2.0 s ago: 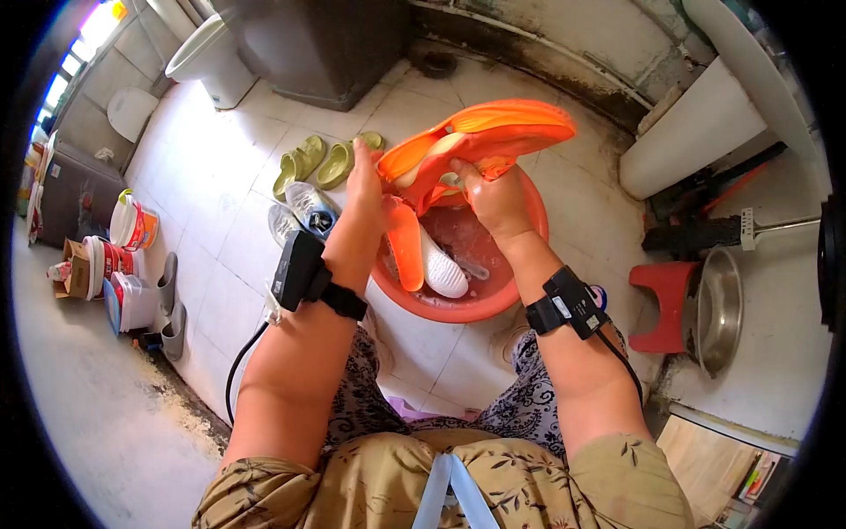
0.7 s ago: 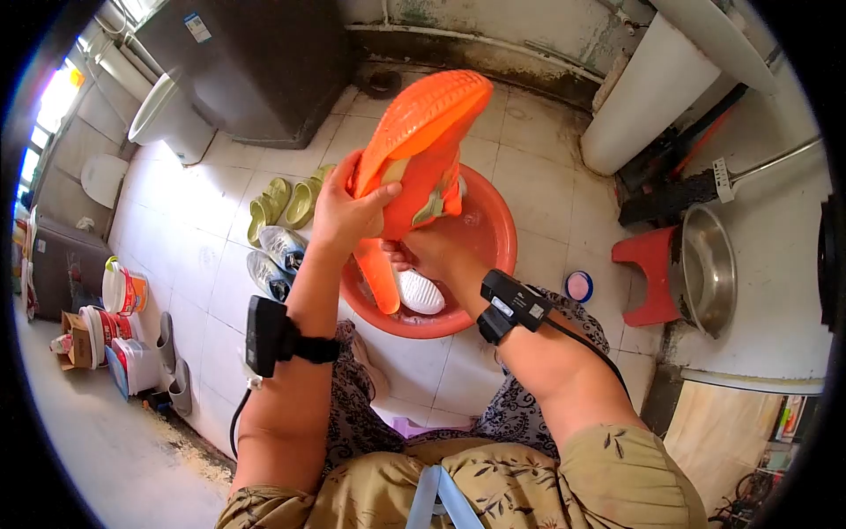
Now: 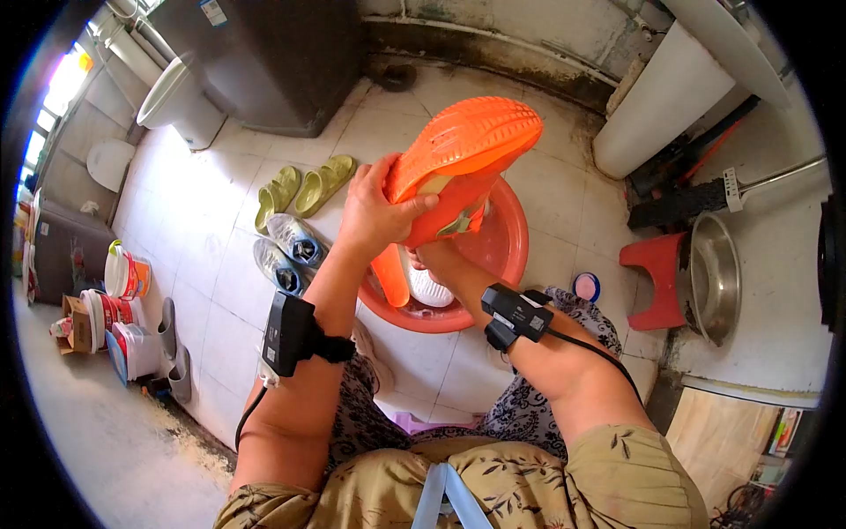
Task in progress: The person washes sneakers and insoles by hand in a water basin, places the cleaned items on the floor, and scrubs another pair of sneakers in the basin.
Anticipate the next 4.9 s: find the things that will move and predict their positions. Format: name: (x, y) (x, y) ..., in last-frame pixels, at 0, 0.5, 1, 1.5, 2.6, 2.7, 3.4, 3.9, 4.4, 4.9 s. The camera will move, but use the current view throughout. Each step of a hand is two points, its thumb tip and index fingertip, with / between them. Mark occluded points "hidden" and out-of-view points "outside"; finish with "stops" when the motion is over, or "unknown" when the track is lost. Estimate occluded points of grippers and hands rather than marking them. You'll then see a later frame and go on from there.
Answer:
orange sneaker: (456, 165) (416, 151) (414, 169) (428, 173) (406, 187) (412, 186) (416, 185) (418, 153) (413, 157) (440, 173)
left hand: (432, 198)/(399, 155) (393, 166)/(391, 153) (387, 178)/(384, 169) (391, 178)/(412, 178) (396, 155)/(399, 163) (404, 157)/(407, 166) (415, 159)/(403, 155) (450, 177)/(394, 130) (428, 172)/(376, 117) (441, 203)/(408, 122)
right hand: (400, 223)/(404, 231) (410, 219)/(414, 231) (470, 153)/(442, 159) (439, 154)/(423, 147) (450, 148)/(412, 172) (460, 151)/(428, 175) (467, 148)/(424, 168) (463, 164)/(422, 161) (431, 183)/(396, 201) (387, 246)/(382, 253)

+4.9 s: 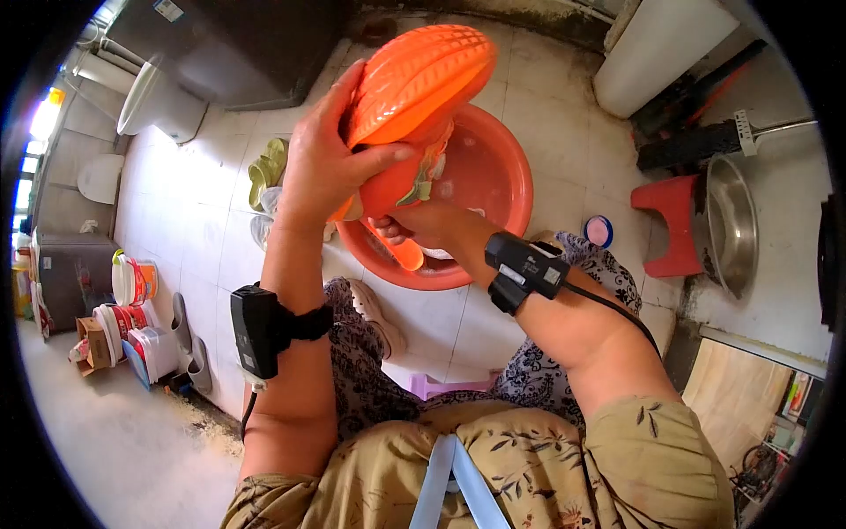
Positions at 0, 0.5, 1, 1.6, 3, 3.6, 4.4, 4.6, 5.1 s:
orange sneaker: (416, 116) (420, 119) (314, 104) (319, 93) (416, 117) (336, 117) (326, 110) (346, 114) (364, 114)
left hand: (415, 148)/(369, 65) (419, 147)/(367, 66) (342, 116)/(267, 87) (273, 111)/(260, 89) (408, 148)/(358, 74) (311, 102)/(318, 98) (287, 119)/(311, 100) (319, 132)/(327, 100) (354, 147)/(337, 98)
right hand: (371, 204)/(368, 212) (382, 200)/(379, 199) (378, 192)/(367, 177) (392, 165)/(396, 182) (395, 218)/(390, 204) (371, 208)/(376, 217) (415, 114)/(380, 145) (451, 88)/(413, 90) (437, 92)/(395, 95)

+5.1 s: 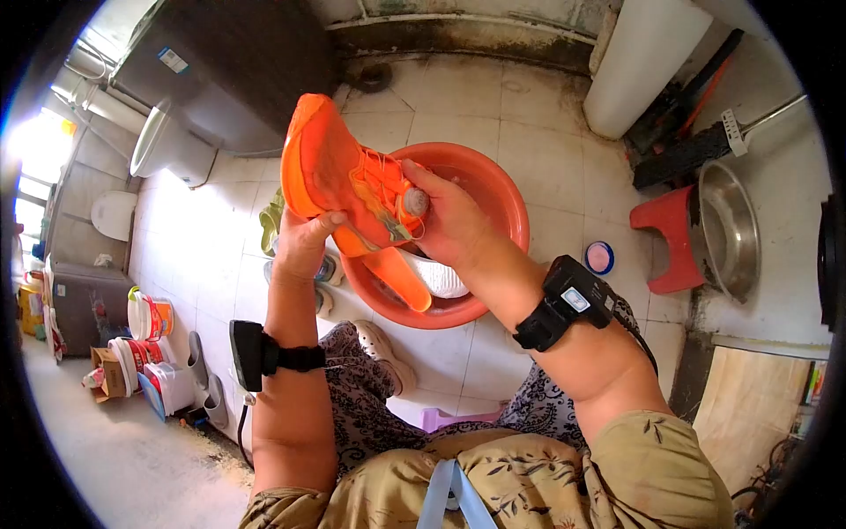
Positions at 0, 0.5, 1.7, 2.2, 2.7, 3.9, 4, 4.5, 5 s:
orange sneaker: (350, 179) (386, 176) (354, 190) (326, 205) (349, 207) (362, 255) (365, 258) (386, 222) (389, 201)
left hand: (343, 210)/(328, 163) (385, 222)/(340, 130) (322, 206)/(323, 160) (268, 192)/(289, 163) (292, 175)/(306, 163) (300, 230)/(335, 235) (308, 238)/(338, 239) (323, 231)/(335, 215) (345, 237)/(342, 191)
right hand: (411, 155)/(375, 160) (434, 150)/(399, 163) (433, 155)/(407, 170) (388, 207)/(384, 172) (411, 214)/(397, 182) (406, 232)/(376, 212) (411, 224)/(377, 200) (444, 178)/(438, 177) (460, 148)/(448, 142)

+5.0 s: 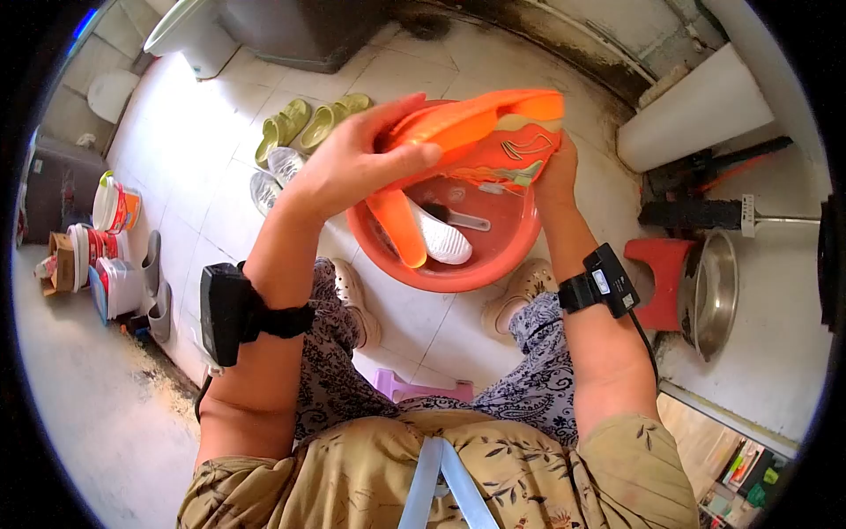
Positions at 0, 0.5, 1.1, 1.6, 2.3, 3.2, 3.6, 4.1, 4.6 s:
orange sneaker: (476, 143) (486, 150) (482, 127) (221, 110) (288, 463) (287, 484) (288, 482) (299, 459) hidden
left hand: (462, 157)/(442, 110) (437, 158)/(428, 119) (432, 168)/(419, 114) (153, 150)/(173, 148) (275, 468)/(287, 463) (278, 496)/(286, 488) (278, 495)/(281, 485) (239, 422)/(251, 416) (294, 139)/(318, 136)
right hand: (550, 125)/(538, 114) (529, 130)/(520, 121) (539, 130)/(517, 124) (473, 185)/(476, 159) (433, 242)/(431, 225) (377, 257)/(377, 244) (398, 252)/(397, 240) (440, 252)/(440, 242) (457, 211)/(459, 192)

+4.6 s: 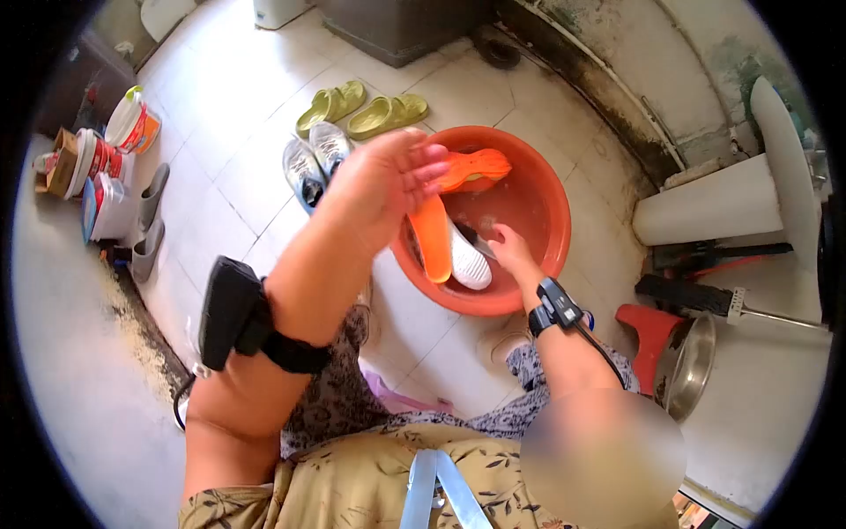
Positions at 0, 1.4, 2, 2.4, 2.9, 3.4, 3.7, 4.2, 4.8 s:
orange sneaker: (473, 169) (484, 219) (507, 215) (497, 220) (490, 230) (547, 195) (570, 188) (596, 194) (571, 191)
left hand: (410, 127)/(429, 133) (482, 148)/(493, 152) (487, 142)/(499, 145) (487, 141)/(500, 146) (484, 146)/(494, 148) (512, 170)/(504, 171) (536, 167)/(539, 188) (568, 187)/(548, 180) (569, 190)/(567, 159)
right hand: (490, 239)/(495, 221) (494, 224)/(501, 205) (517, 211)/(530, 190) (492, 230)/(518, 200) (489, 230)/(515, 208) (562, 188)/(557, 174) (589, 189)/(583, 166) (636, 180)/(603, 164) (604, 168)/(580, 147)

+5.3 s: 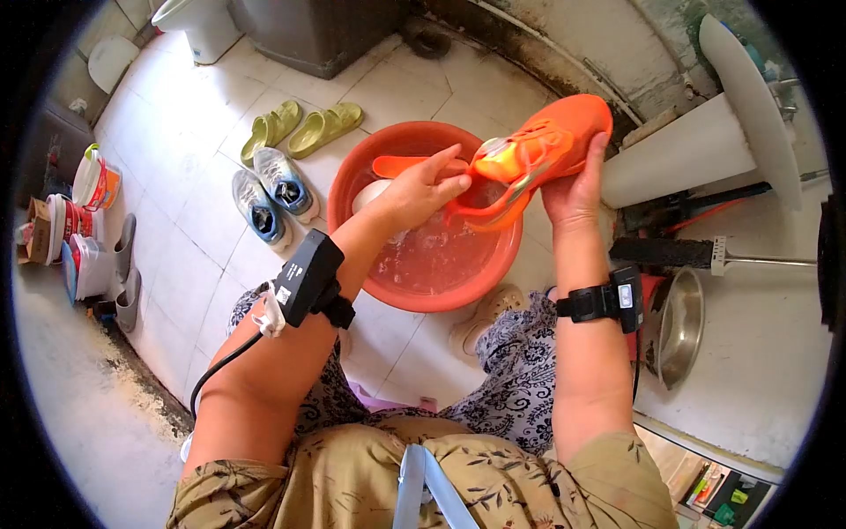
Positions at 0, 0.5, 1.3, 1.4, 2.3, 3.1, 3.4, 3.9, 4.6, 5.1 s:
orange sneaker: (531, 159) (515, 164) (467, 132) (456, 131) (475, 146) (487, 156) (478, 148) (472, 138) (474, 142) (446, 137)
left hand: (468, 179)/(458, 148) (452, 214)/(449, 223) (448, 178)/(426, 159) (446, 179)/(432, 153) (461, 172)/(462, 151) (453, 171)/(456, 174) (433, 170)/(450, 182) (412, 147)/(450, 163) (433, 118)/(454, 147) (409, 112)/(455, 125)
right hand: (616, 136)/(572, 113) (581, 124)/(543, 113) (468, 177)/(468, 155) (463, 189)/(460, 153) (463, 175)/(499, 139) (491, 161)/(486, 139) (478, 163)/(512, 117) (467, 154)/(512, 106) (467, 160)/(484, 116) (450, 174)/(486, 107)

